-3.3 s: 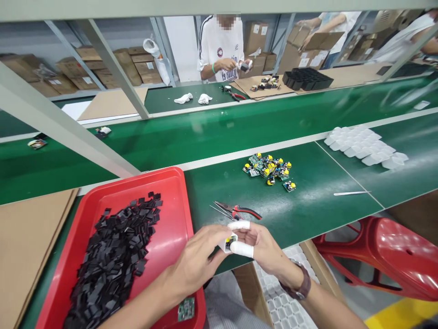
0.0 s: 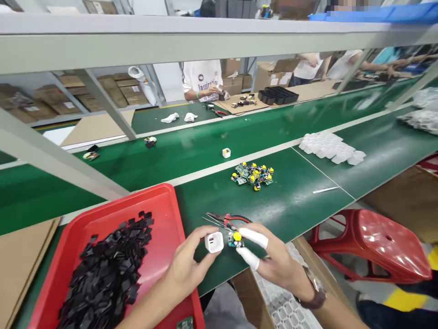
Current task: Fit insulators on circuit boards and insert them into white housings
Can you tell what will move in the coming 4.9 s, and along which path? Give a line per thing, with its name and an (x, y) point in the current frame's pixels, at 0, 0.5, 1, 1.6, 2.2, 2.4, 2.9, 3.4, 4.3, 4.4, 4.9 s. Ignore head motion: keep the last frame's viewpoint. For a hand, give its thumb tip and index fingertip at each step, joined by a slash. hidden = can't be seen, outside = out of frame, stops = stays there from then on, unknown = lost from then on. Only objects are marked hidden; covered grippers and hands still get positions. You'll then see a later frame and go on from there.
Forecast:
white plastic housing: (214, 242) (205, 252) (206, 251) (211, 249) (215, 248) (216, 248) (216, 249) (222, 251) (199, 178) (197, 174) (192, 157)
circuit board with yellow transformer: (235, 239) (213, 249) (211, 247) (218, 245) (225, 243) (224, 243) (222, 244) (225, 251) (198, 176) (197, 172) (191, 155)
left hand: (215, 247)/(217, 232) (214, 251)/(216, 241) (212, 249)/(218, 243) (218, 255)/(222, 239) (221, 257)/(225, 240) (221, 257)/(224, 239) (225, 260)/(226, 240) (226, 261)/(231, 247) unknown
right hand: (247, 248)/(242, 228) (233, 264)/(224, 247) (231, 265)/(219, 248) (236, 262)/(226, 245) (241, 258)/(231, 243) (241, 261)/(230, 244) (239, 261)/(229, 244) (239, 269)/(227, 238) (314, 158)/(319, 154) (322, 153)/(328, 149) (316, 160)/(314, 157)

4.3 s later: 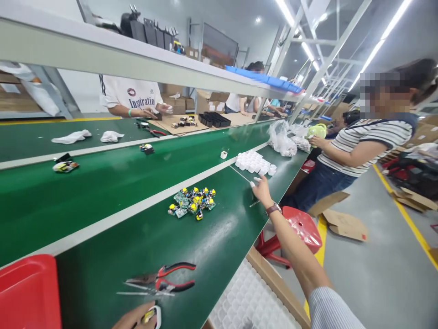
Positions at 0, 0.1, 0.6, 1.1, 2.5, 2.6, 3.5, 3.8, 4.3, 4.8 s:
white plastic housing: (115, 258) (110, 250) (90, 216) (221, 161) stops
white plastic housing: hidden hidden (255, 180) outside hidden hidden hidden hidden hidden hidden
circuit board with yellow transformer: (89, 251) (89, 242) (88, 208) (137, 201) (137, 201) (137, 201) (137, 201) (137, 201) hidden hidden
right hand: (248, 180)/(251, 176) (253, 174)/(256, 170) (249, 182)/(247, 180) (201, 228)/(192, 219) (187, 323)/(173, 303) outside/(160, 326) outside outside stops

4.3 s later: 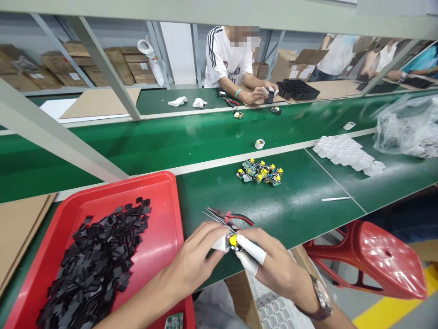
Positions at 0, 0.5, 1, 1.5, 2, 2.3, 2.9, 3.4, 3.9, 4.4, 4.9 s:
white plastic housing: (222, 243) (224, 246) (226, 246) (236, 255) (237, 240) (248, 230) (231, 141) stops
white plastic housing: hidden hidden hidden hidden hidden hidden (340, 150) (254, 188) (210, 240) (209, 244) (218, 238)
circuit board with yellow transformer: (233, 241) (235, 243) (236, 243) (237, 253) (236, 237) (248, 229) (232, 139) stops
circuit board with yellow transformer: hidden hidden hidden hidden hidden hidden hidden hidden hidden (260, 210) (243, 240)
left hand: (223, 246)/(233, 234) (225, 250)/(235, 235) (226, 249)/(236, 237) (228, 256)/(239, 247) (220, 251)/(229, 249) (227, 242)/(231, 242) (194, 157)/(190, 149) (237, 209)/(239, 184) (214, 245)/(219, 232) (209, 252)/(218, 235) (219, 244)/(223, 223)
right hand: (244, 255)/(235, 237) (244, 254)/(234, 238) (242, 256)/(233, 240) (236, 259)/(231, 237) (248, 238)/(244, 228) (257, 230)/(252, 225) (327, 145)/(327, 143) (267, 202)/(256, 196) (275, 182)/(280, 169) (266, 220)/(258, 205) (251, 249)/(250, 229)

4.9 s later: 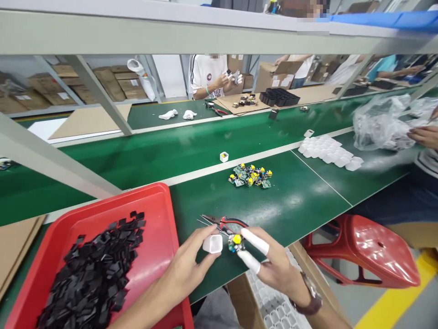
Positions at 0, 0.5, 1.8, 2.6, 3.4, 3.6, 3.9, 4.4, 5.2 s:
white plastic housing: (213, 244) (214, 244) (205, 258) (231, 258) (226, 230) (215, 196) (179, 159) (193, 153) (193, 153)
white plastic housing: hidden hidden hidden hidden hidden hidden hidden (299, 148) (198, 246)
circuit board with yellow transformer: (236, 243) (225, 244) (217, 255) (230, 256) (188, 178) (183, 169) (178, 158) (193, 151) (193, 151)
left hand: (215, 250)/(217, 228) (219, 252)/(223, 231) (222, 261)/(229, 243) (228, 268)/(236, 257) (221, 237)/(225, 237) (208, 199)/(204, 195) (183, 160)/(173, 155) (191, 196)/(188, 187) (202, 253)/(204, 234)
right hand: (245, 252)/(242, 231) (237, 259)/(231, 242) (238, 263)/(230, 248) (234, 266)/(226, 243) (254, 234)/(250, 225) (258, 223)/(254, 216) (297, 172)/(297, 169) (290, 148)/(289, 142) (267, 195)/(259, 190)

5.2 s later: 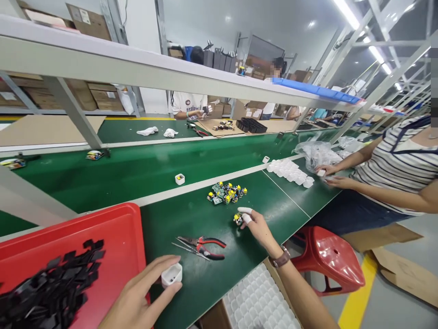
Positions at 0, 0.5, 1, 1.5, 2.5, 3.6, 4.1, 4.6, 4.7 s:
white plastic housing: (172, 275) (170, 276) (186, 250) (186, 251) (180, 264) (211, 254) (200, 201) (180, 173) (180, 173)
circuit board with yellow transformer: (238, 219) (238, 225) (217, 259) (206, 266) (200, 272) (208, 259) (192, 212) (178, 171) (178, 171)
left hand: (177, 283)/(180, 260) (173, 288)/(176, 263) (188, 279)/(195, 252) (196, 281)/(202, 253) (200, 287)/(209, 262) (200, 292)/(211, 286) (183, 213)/(177, 209) (158, 197)/(149, 185) unknown
right hand: (244, 213)/(237, 209) (246, 227)/(240, 212) (226, 270)/(223, 249) (218, 283)/(212, 263) (218, 287)/(209, 270) (236, 250)/(232, 241) (233, 244)/(231, 234) (264, 172)/(267, 167) (263, 165)/(264, 160)

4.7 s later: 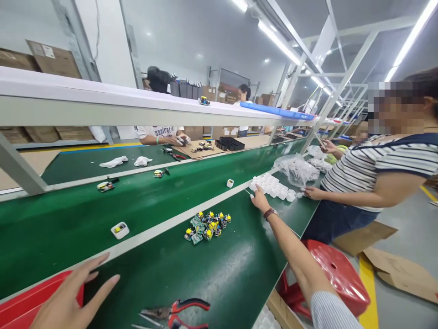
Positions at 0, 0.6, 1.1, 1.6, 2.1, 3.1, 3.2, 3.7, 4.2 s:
white plastic housing: (253, 186) (163, 328) outside outside outside outside outside outside outside
circuit board with yellow transformer: hidden hidden (193, 246) (208, 278) outside outside outside outside outside
right hand: (246, 188)/(247, 183) outside (200, 245)/(193, 236) (220, 275)/(214, 259) outside outside outside outside (224, 326)/(218, 307)

